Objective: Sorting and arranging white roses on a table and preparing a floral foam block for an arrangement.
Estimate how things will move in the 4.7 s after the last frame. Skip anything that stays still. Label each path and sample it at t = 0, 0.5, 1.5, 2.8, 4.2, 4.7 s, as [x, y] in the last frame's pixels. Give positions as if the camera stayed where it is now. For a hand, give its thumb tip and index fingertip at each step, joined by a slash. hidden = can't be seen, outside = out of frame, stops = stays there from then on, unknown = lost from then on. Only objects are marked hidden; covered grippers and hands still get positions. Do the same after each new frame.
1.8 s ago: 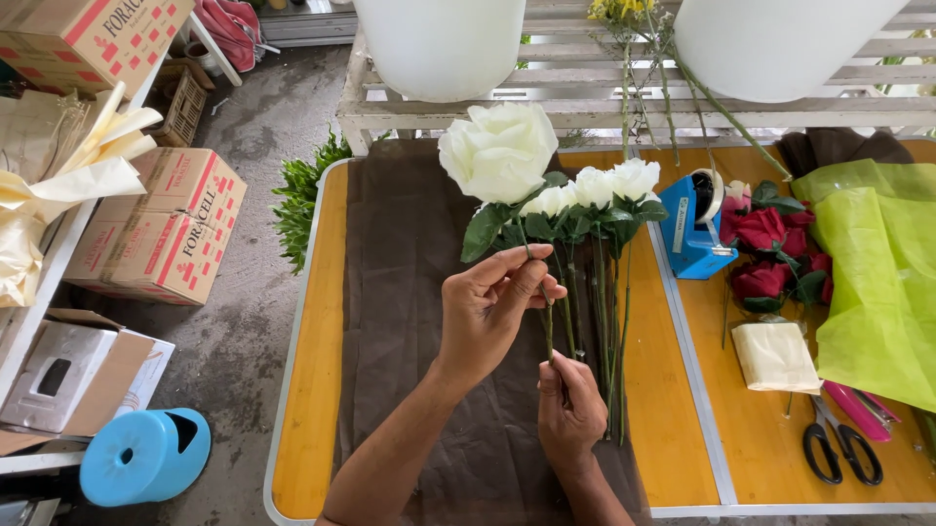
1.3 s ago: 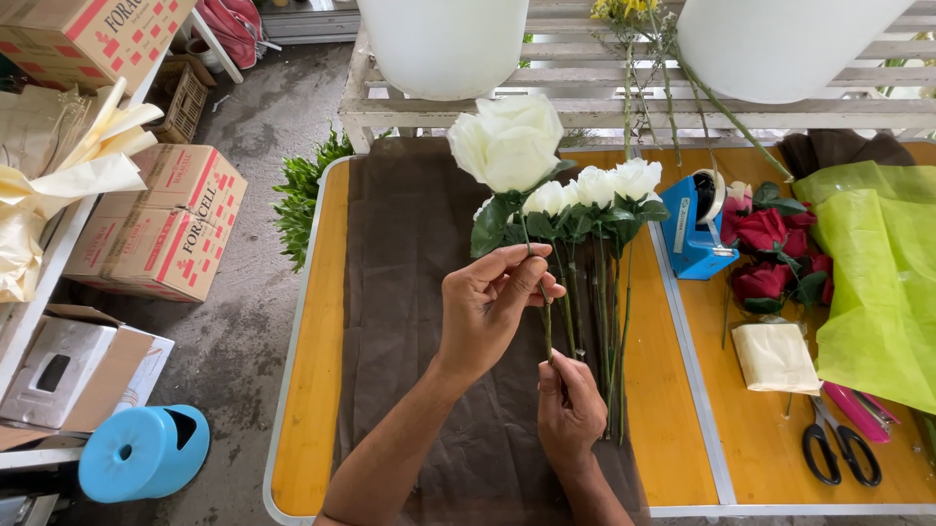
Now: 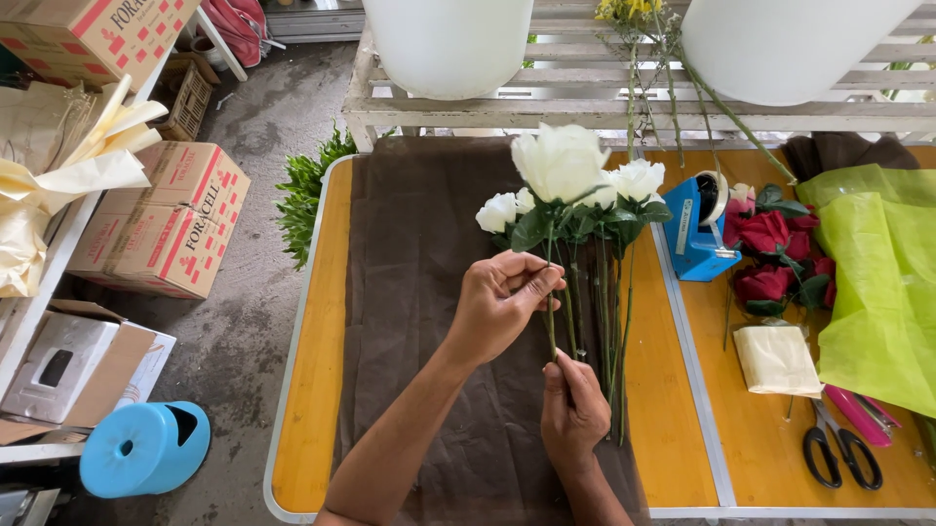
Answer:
white rose with thick stem: [551, 241] [528, 259] [537, 263] [550, 291] [587, 252] [587, 252]
left hand: [559, 276]/[563, 281] [534, 270]/[535, 264] [543, 275]/[540, 273] [547, 258]/[550, 253] [583, 297]/[543, 259] [616, 317]/[588, 266]
right hand: [550, 373]/[556, 354] [545, 375]/[546, 356] [547, 370]/[549, 352] [548, 358]/[542, 349] [591, 326]/[591, 318] [718, 375]/[727, 362]

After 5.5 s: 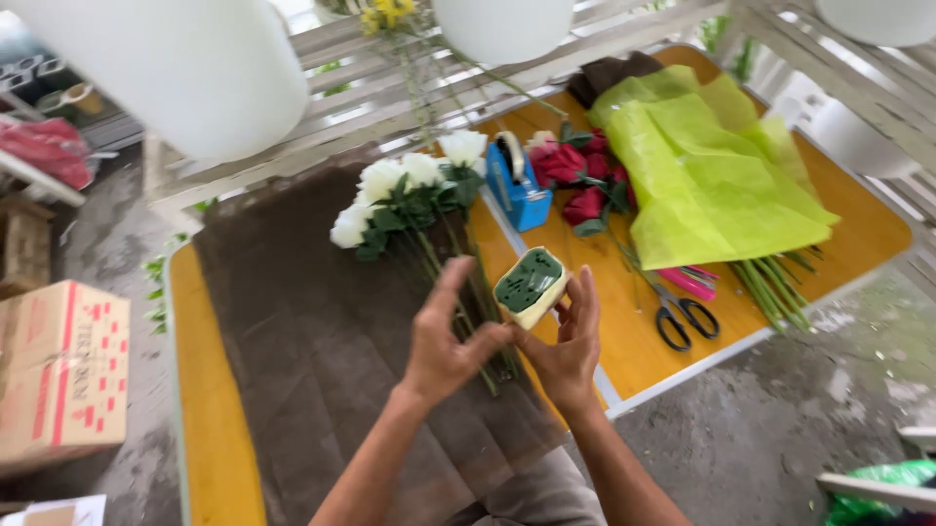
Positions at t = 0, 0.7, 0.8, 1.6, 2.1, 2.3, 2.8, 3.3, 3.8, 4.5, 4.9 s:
paper-wrapped green floral foam block: [531, 286] [383, 332] [386, 336] [390, 356] [389, 356] [378, 348] [387, 348] [379, 348] stops
left hand: [512, 335]/[466, 259] [372, 356]/[348, 322] [375, 362]/[351, 325] [388, 371]/[370, 327] [370, 368]/[356, 325] [374, 371]/[345, 324] [381, 365]/[347, 333] [373, 364]/[325, 347] [369, 368]/[326, 359] [363, 361]/[315, 333] [365, 359]/[319, 332]
right hand: [502, 334]/[590, 276] [381, 345]/[376, 313] [374, 347]/[368, 318] [387, 338]/[387, 312] [407, 329]/[388, 311] [376, 349]/[364, 320] [378, 360]/[372, 357] [373, 356]/[376, 351] [371, 359]/[379, 352] [385, 321]/[375, 321] [367, 340]/[362, 333]

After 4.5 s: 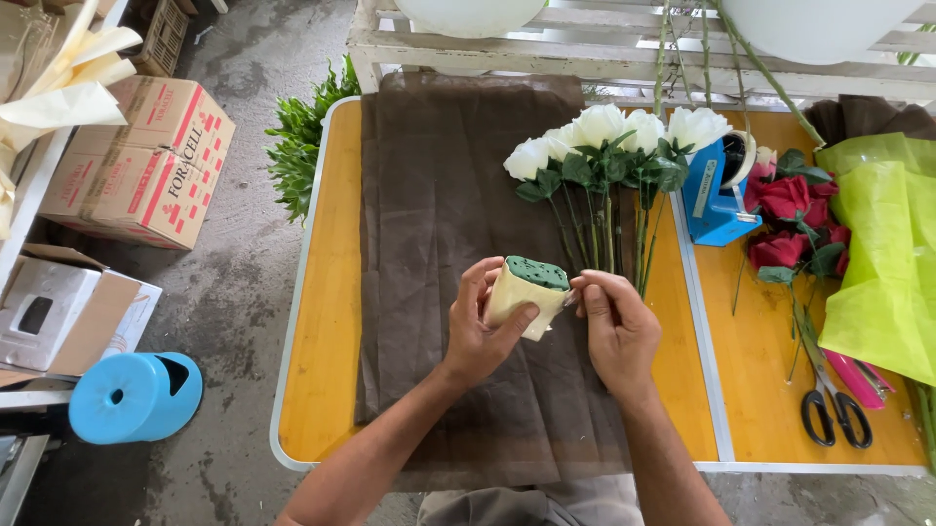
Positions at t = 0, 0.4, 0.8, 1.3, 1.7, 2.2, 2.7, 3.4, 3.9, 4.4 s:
left hand: [535, 309]/[498, 259] [535, 308]/[500, 260] [539, 311]/[507, 270] [542, 317]/[516, 279] [524, 301]/[491, 253] [525, 295]/[492, 244] [490, 270]/[490, 251] [504, 273]/[505, 280] [497, 268]/[499, 270] [501, 273]/[501, 273]
right hand: [587, 284]/[576, 279] [558, 293]/[560, 285] [556, 296]/[561, 285] [565, 301]/[562, 302] [593, 293]/[588, 281] [565, 282]/[563, 281] [530, 332]/[547, 307] [541, 311]/[539, 304] [556, 309]/[551, 311] [540, 319]/[549, 304]

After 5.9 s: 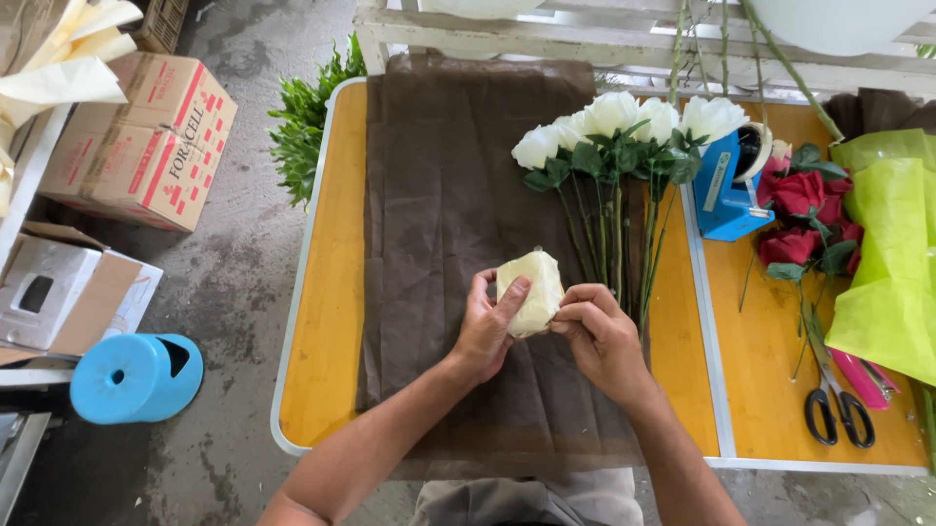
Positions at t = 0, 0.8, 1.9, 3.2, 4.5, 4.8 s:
white rose with thick stem: [616, 202] [616, 202] [616, 202] [616, 202] [735, 176] [824, 155]
left hand: [523, 274]/[508, 270] [543, 308]/[529, 269] [544, 315]/[530, 277] [550, 309]/[535, 278] [546, 319]/[542, 275] [546, 320]/[540, 275]
right hand: [556, 313]/[556, 317] [548, 312]/[569, 255] [547, 309]/[549, 274] [552, 308]/[548, 273] [677, 250]/[673, 248] [668, 244]/[686, 220]

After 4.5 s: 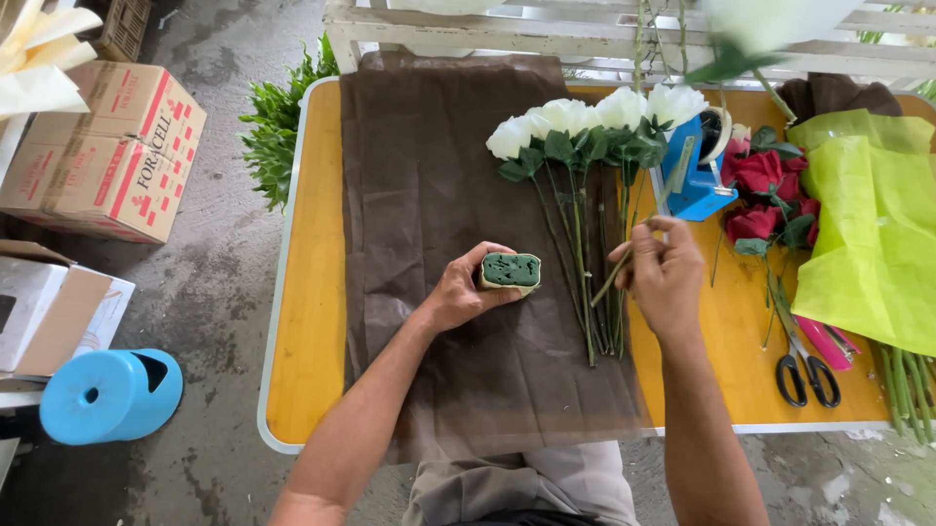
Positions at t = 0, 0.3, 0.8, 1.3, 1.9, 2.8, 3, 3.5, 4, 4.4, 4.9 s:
white rose with thick stem: [695, 153] [771, 127] [761, 110] [792, 119] [599, 186] stops
right hand: [645, 226]/[642, 225] [635, 218]/[651, 196] [646, 218]/[659, 217] [678, 220]/[679, 216] [597, 261]/[599, 254] [645, 260]/[655, 240] [647, 255]/[657, 240] [641, 258]/[638, 242] [646, 258]/[647, 230] [626, 265]/[629, 237] [690, 267]/[682, 247]

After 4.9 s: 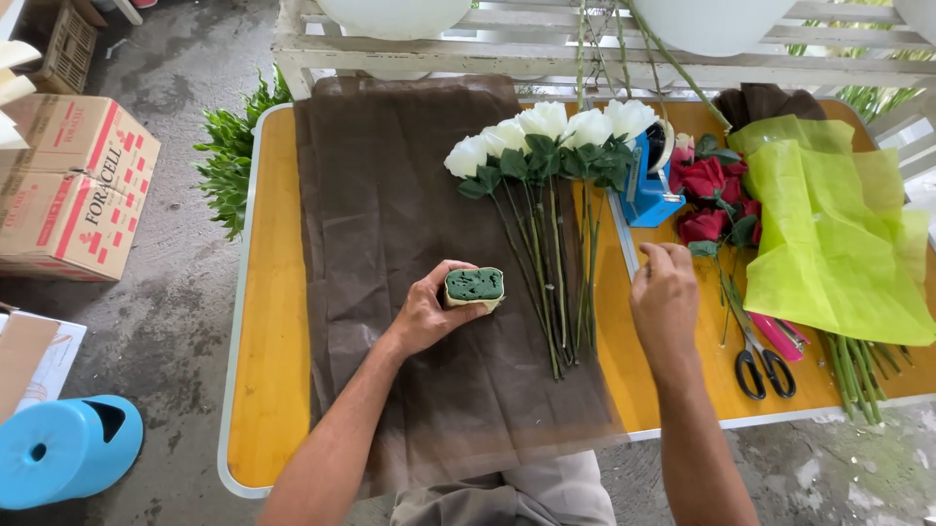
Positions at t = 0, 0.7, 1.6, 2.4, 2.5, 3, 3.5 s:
white rose with thin stem: [638, 197] [705, 225] [710, 163] [612, 192] [623, 183] [592, 163] [594, 158]
right hand: [648, 272]/[640, 253] [740, 300]/[742, 275] [658, 247]/[665, 233] [540, 249]/[542, 247] [542, 249]/[544, 247] [536, 245]/[528, 243] [531, 258]/[533, 243]

